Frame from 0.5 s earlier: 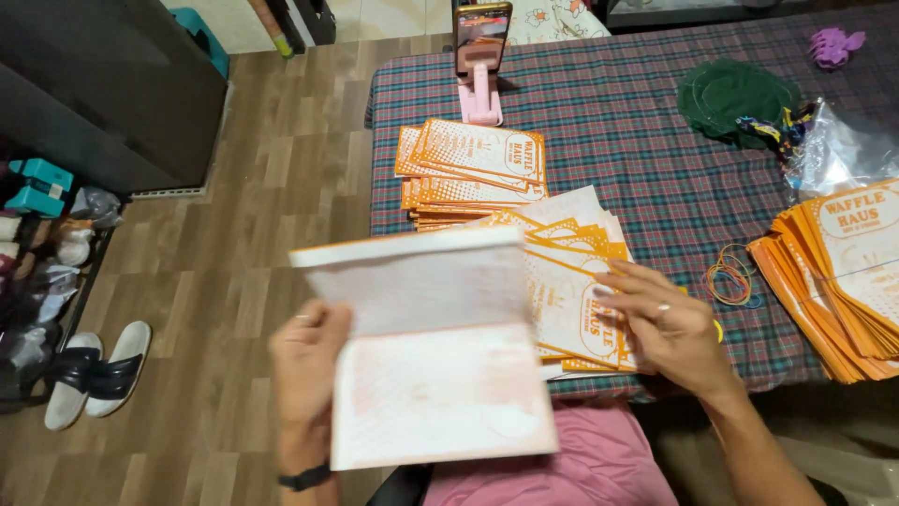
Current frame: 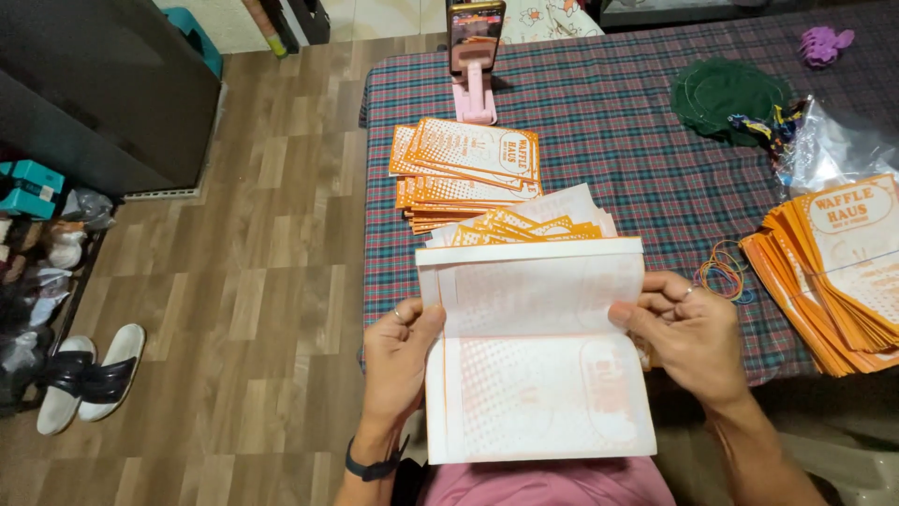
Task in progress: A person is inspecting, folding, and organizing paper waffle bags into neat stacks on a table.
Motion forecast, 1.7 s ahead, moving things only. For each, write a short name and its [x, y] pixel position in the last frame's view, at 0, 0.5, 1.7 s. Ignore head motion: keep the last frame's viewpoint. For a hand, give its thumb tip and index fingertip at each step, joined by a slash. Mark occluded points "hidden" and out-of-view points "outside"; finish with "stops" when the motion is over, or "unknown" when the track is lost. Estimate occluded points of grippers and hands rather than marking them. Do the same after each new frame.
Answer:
white and orange paper waffle bag: [534, 344] [393, 334] [399, 242]
white and orange paper waffle bag: [555, 299] [555, 299] [640, 275]
left hand: [437, 310]/[446, 317] [306, 314]/[317, 322] [314, 246]/[314, 272]
right hand: [616, 311]/[622, 290] [615, 308]/[593, 303] [703, 283]/[714, 259]

